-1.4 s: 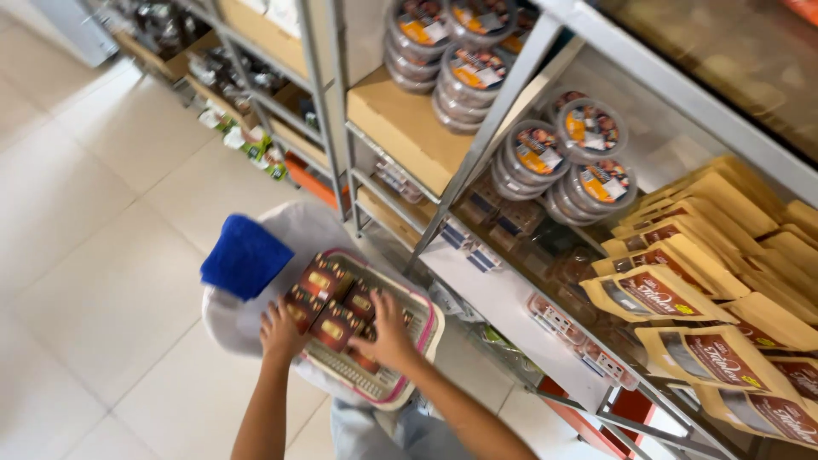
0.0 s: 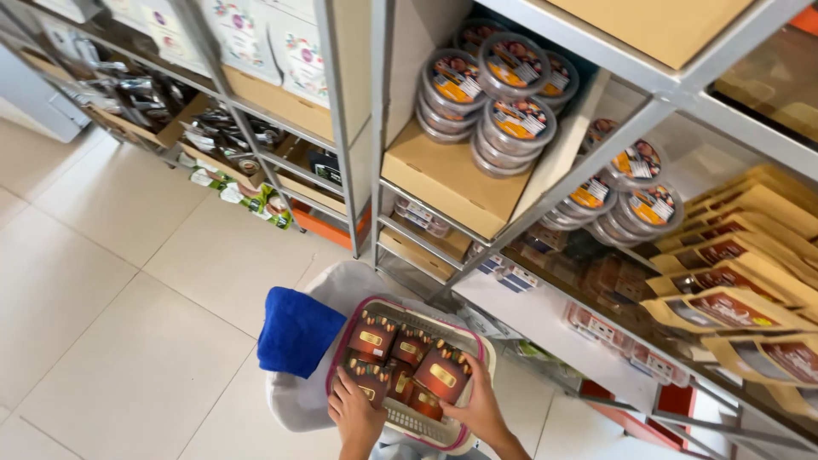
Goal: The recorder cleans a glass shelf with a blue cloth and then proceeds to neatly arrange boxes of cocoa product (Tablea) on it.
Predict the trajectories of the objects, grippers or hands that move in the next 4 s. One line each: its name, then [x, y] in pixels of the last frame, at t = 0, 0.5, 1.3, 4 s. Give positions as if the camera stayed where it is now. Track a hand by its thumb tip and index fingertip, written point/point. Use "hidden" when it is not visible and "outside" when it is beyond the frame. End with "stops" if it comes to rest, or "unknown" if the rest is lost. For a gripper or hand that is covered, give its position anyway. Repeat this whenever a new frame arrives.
brown Tablea cocoa box: [442, 372] [495, 357] [682, 403] outside
brown Tablea cocoa box: [367, 381] [388, 370] [455, 372] [528, 380]
left hand: [378, 402]/[335, 368] [407, 406]/[346, 344] [404, 360]/[400, 275] [466, 391]/[520, 366]
right hand: [441, 403]/[466, 353] [500, 390]/[546, 317] [794, 421]/[731, 316] outside

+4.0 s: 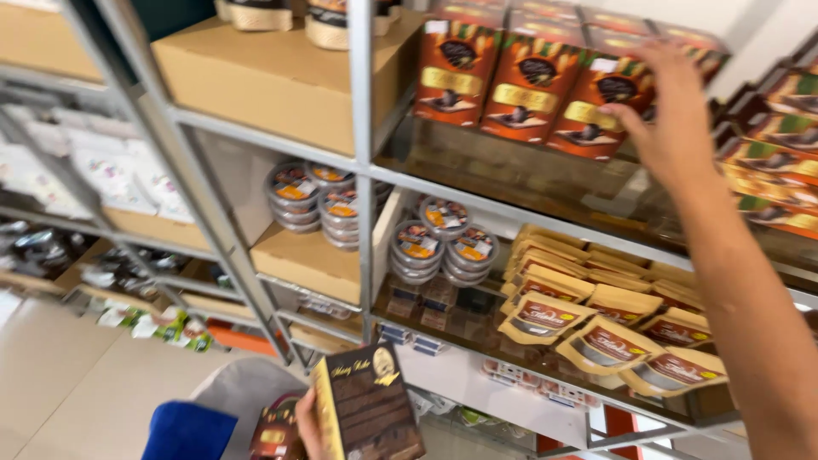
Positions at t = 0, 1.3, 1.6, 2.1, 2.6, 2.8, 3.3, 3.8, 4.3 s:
brown Tablea cocoa box: [367, 406] [316, 406] [329, 394] [378, 404] [416, 368] [420, 364] [466, 336] [658, 216] [706, 169]
left hand: [310, 430]/[357, 395] [301, 422]/[317, 385] [272, 417]/[319, 376] [319, 412]/[353, 384] [377, 359]/[382, 334] [383, 366]/[383, 340] [385, 379]/[384, 316] [370, 362]/[368, 325] [392, 352]/[396, 326]
right hand: [598, 117]/[634, 66] [368, 439]/[367, 380] [387, 434]/[400, 356] [409, 456]/[422, 363] [400, 412]/[452, 322] [398, 421]/[456, 316] [437, 391]/[539, 297] [575, 263]/[771, 234] [646, 193]/[788, 159]

